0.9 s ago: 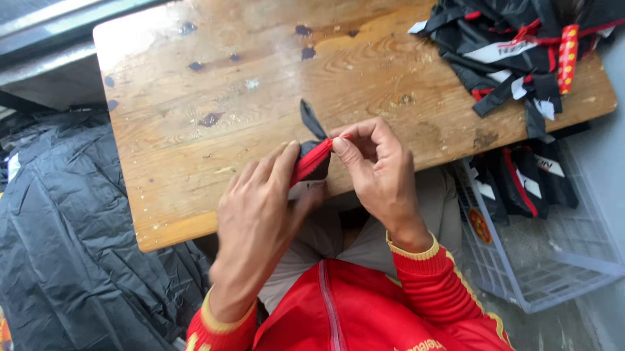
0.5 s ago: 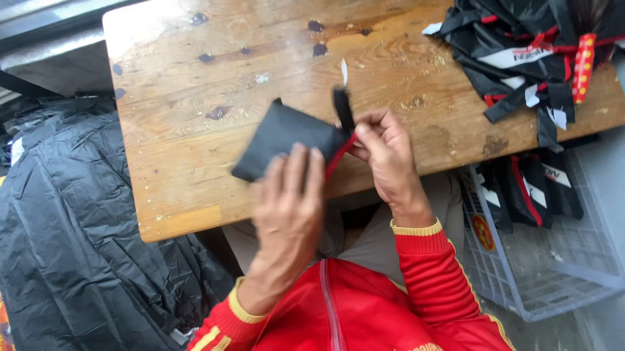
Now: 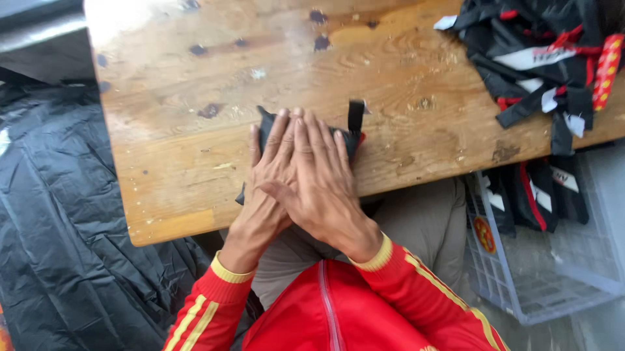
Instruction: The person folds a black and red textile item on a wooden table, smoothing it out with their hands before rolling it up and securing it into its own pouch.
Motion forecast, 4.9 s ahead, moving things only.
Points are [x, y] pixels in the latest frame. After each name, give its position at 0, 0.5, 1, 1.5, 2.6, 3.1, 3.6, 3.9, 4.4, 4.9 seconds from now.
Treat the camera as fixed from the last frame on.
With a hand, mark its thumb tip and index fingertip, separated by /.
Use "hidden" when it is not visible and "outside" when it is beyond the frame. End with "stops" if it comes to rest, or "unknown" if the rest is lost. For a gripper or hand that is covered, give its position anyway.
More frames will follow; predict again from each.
black pouch with red zipper: [301, 161] [294, 144] [303, 151] [312, 138] [316, 123] [316, 118] [315, 124] [314, 123] [313, 122] [304, 105]
feather duster with red dotted handle: [611, 49] [611, 49] [611, 49] [611, 49] hidden hidden [339, 160] [359, 166] [411, 24] outside
left hand: [316, 168]/[311, 123] [311, 146]/[293, 105] [291, 162]/[220, 92] [290, 128]/[292, 109] [298, 179]/[277, 169] [290, 172]/[276, 173] [285, 179]/[273, 184] [282, 176]/[271, 182] [278, 175]/[261, 160] [271, 125]/[260, 108]
right hand: [266, 187]/[297, 122] [267, 169]/[284, 105] [336, 158]/[379, 88] [328, 108]/[335, 77] [620, 43]/[609, 53] unknown

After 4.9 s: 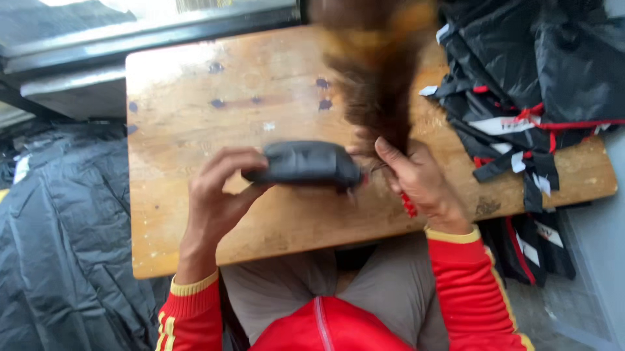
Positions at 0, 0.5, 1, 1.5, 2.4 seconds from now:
black pouch with red zipper: [305, 165] [301, 175] [294, 179] [295, 195] [280, 231]
feather duster with red dotted handle: [378, 93] [343, 211] [315, 209] [319, 182] [321, 129]
left hand: [275, 179]/[267, 166] [264, 233]/[267, 237] [260, 231]/[262, 238] [261, 230]/[263, 236] [230, 251]/[215, 249]
right hand: [375, 143]/[376, 161] [382, 204]/[396, 208] [358, 188]/[373, 197] [362, 189]/[381, 200] [309, 251]/[310, 209]

